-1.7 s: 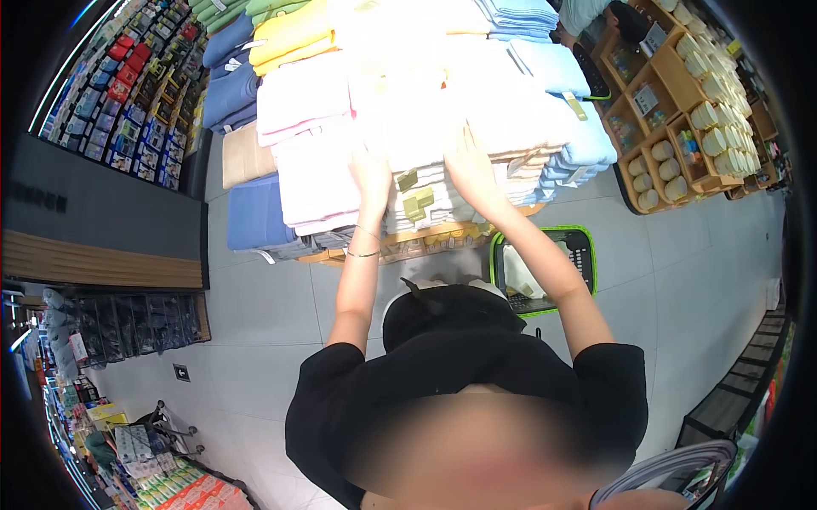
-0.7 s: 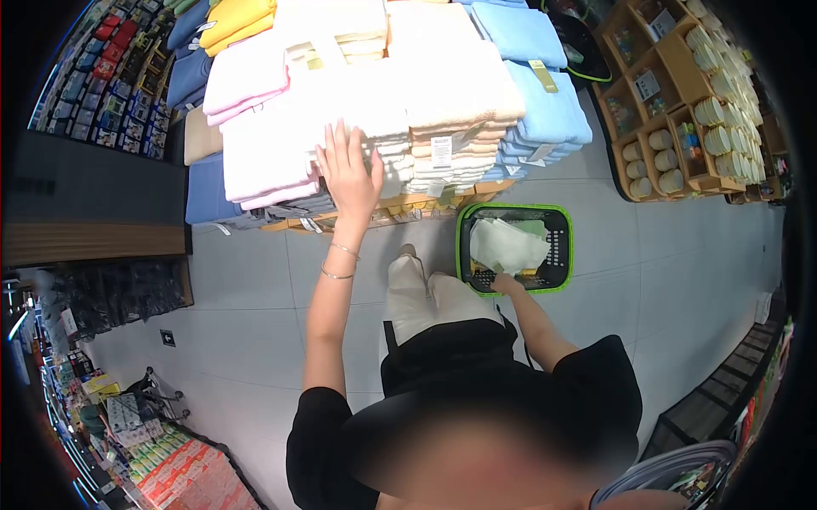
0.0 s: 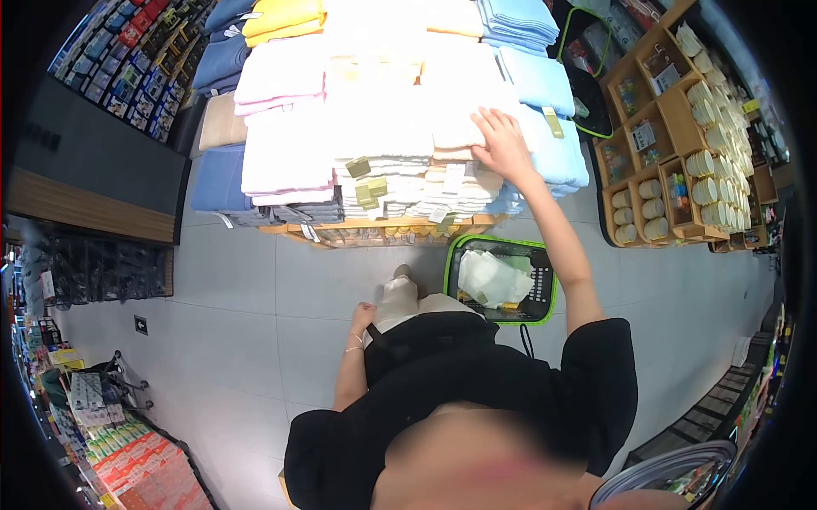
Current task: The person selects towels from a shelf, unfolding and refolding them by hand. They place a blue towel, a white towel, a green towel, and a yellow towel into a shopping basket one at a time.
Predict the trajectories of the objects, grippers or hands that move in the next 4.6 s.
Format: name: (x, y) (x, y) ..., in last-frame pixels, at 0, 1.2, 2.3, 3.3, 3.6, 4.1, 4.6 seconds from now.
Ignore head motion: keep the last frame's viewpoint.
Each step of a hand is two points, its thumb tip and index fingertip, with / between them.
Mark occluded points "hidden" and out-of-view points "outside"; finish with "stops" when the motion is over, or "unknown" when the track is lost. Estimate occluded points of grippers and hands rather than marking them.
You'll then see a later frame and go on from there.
peach towel: (460, 66) (452, 42) outside outside (449, 7) stops
left hand: (373, 306)/(369, 306) (355, 305)/(355, 314) (355, 316)/(354, 321) (349, 299)/(351, 304) (352, 307)/(353, 312) (356, 301)/(356, 306) (394, 314)/(385, 325)
right hand: (478, 145)/(476, 115) (465, 68)/(452, 40) outside (429, 14)/outside (439, 22)/outside (451, 58)/(444, 37) (481, 322)/(483, 321)

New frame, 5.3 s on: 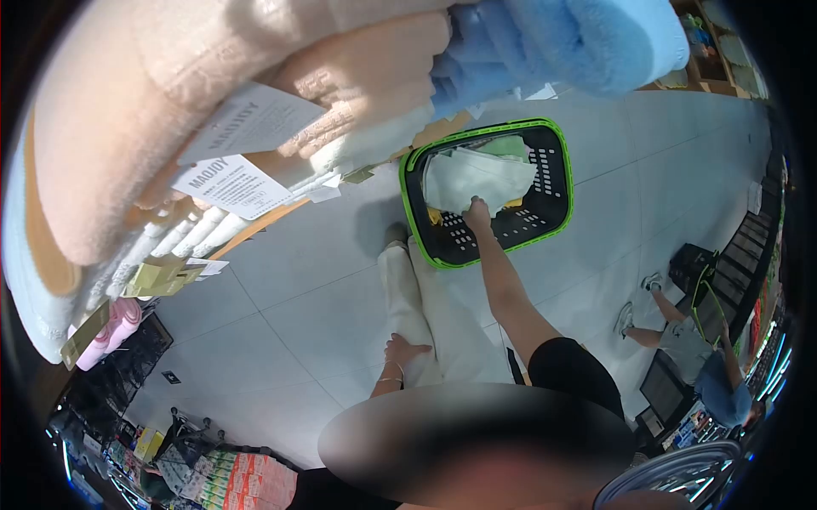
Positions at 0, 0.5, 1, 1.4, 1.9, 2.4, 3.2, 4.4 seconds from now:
white towel: (475, 182) (472, 181) (482, 209) (457, 493) outside outside outside hidden
left hand: (428, 350)/(392, 339) (419, 332)/(385, 315) (422, 348)/(396, 330) (429, 499)/outside outside outside/(160, 507) (121, 489)/(113, 487) unknown
right hand: (465, 214)/(473, 202) (471, 190)/(477, 176) (483, 248)/(481, 235) (504, 479)/(494, 482) outside outside unknown

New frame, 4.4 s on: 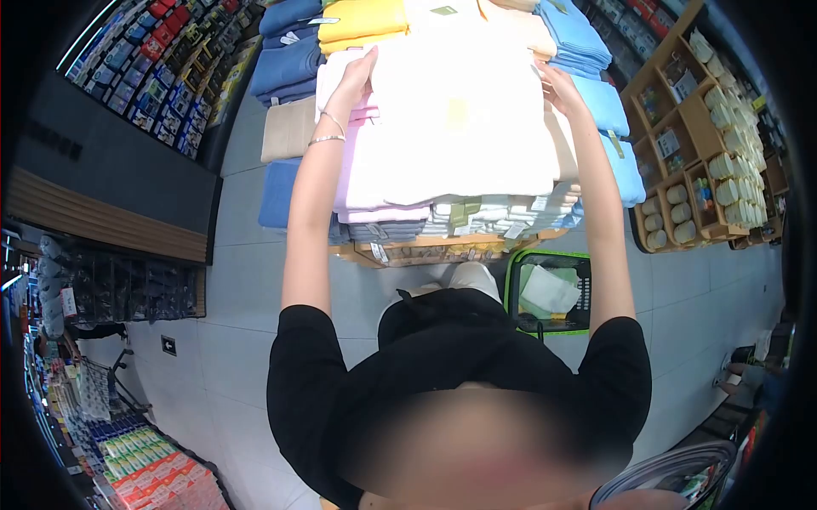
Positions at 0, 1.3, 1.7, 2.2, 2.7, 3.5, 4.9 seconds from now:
white towel: (457, 121) (475, 118) (468, 117) (460, 198) (457, 204) (435, 221) outside
left hand: (378, 51)/(385, 59) (356, 93)/(344, 59) (394, 133)/(374, 84) (420, 218)/(411, 184) (419, 212)/(399, 172) (359, 184)/(370, 196) outside
right hand: (535, 63)/(533, 69) (592, 101)/(596, 75) (564, 126)/(581, 81) (442, 272)/(430, 209) (490, 221)/(486, 196) (503, 219)/(472, 186) outside

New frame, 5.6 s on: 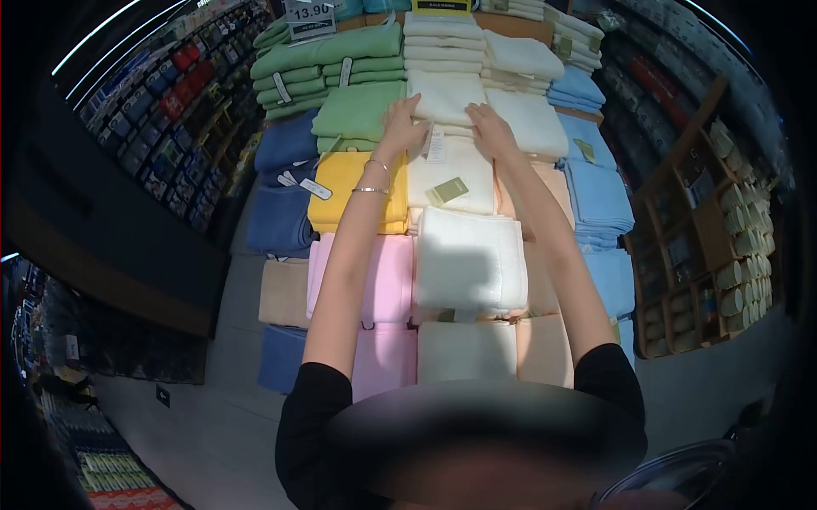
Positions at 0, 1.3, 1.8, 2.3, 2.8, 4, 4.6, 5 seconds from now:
white towel with olive tag: (544, 420) (544, 420) (544, 420) (544, 420) (544, 420) (511, 432) (489, 505) (494, 509)
green and black shopping basket: (542, 423) (542, 423) (542, 423) (535, 426) (522, 427) (530, 434) stops
left hand: (428, 125)/(420, 95) (370, 460)/(367, 459) (443, 479)/(439, 478) (418, 491)/(417, 492) (428, 486)/(429, 487) (443, 479)/(443, 480) outside outside/(471, 508)
right hand: (480, 128)/(469, 111) (515, 465)/(517, 469) (503, 442)/(511, 439) (490, 446)/(502, 437) (477, 443)/(486, 438) (519, 447)/(520, 444) outside outside

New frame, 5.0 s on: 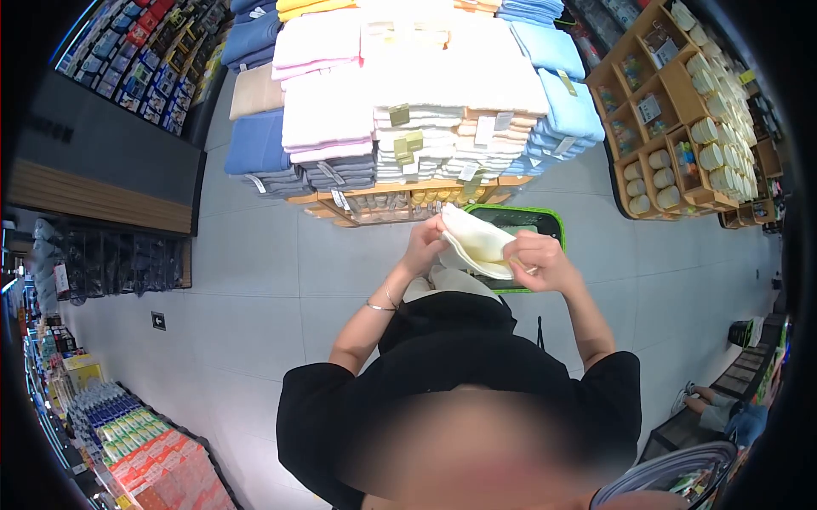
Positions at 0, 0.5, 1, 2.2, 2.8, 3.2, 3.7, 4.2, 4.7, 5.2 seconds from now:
white towel with olive tag: (477, 242) (467, 221) (458, 224) (444, 225) (449, 203) (453, 214) (432, 231) (408, 216) (399, 149) (412, 80)
left hand: (448, 243)/(447, 238) (419, 215)/(420, 213) (385, 195)/(396, 205) (413, 206)/(413, 190) (400, 186)/(422, 171) (391, 193)/(421, 188) (375, 212)/(401, 210) (362, 218)/(373, 197) (365, 178)/(371, 151) (366, 59)/(371, 41)
right hand: (514, 263)/(526, 265) (514, 247)/(526, 239) (508, 204)/(517, 169) (475, 203)/(467, 181) (494, 183)/(484, 168) (490, 181)/(478, 175) (478, 194)/(461, 194) (436, 203)/(430, 192) (430, 135)/(414, 105) (459, 64)/(447, 50)

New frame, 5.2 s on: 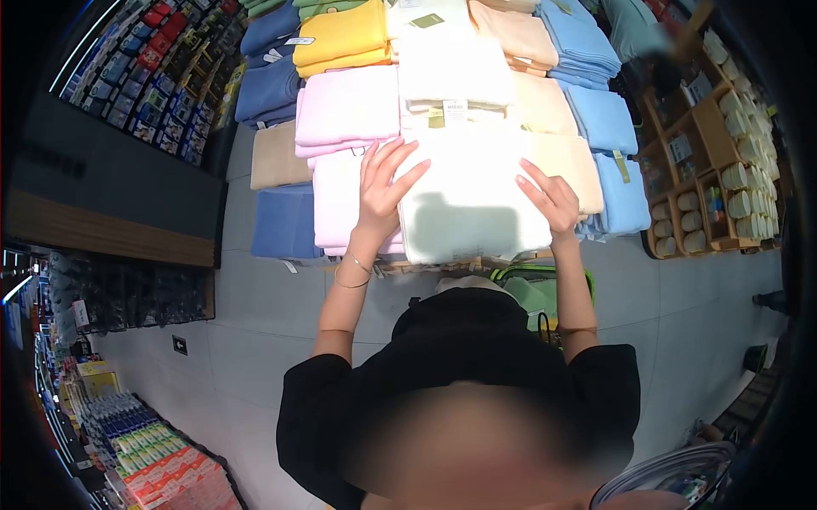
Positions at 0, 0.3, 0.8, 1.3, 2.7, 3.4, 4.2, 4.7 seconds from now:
white towel with olive tag: (470, 198) (464, 180) (539, 183) (466, 168) stops
left hand: (419, 182)/(427, 161) (405, 163)/(416, 142) (468, 169)/(487, 142) (429, 172)/(420, 154) (393, 397)/(392, 394) (403, 408)/(401, 405) (450, 406)/(447, 405) (454, 399)/(451, 399)
right hand: (530, 194)/(519, 176) (522, 187)/(510, 170) (559, 180)/(565, 158) (501, 162)/(491, 133) (509, 414)/(510, 405) (527, 438)/(527, 430) (528, 376)/(528, 381) (532, 305)/(538, 301)

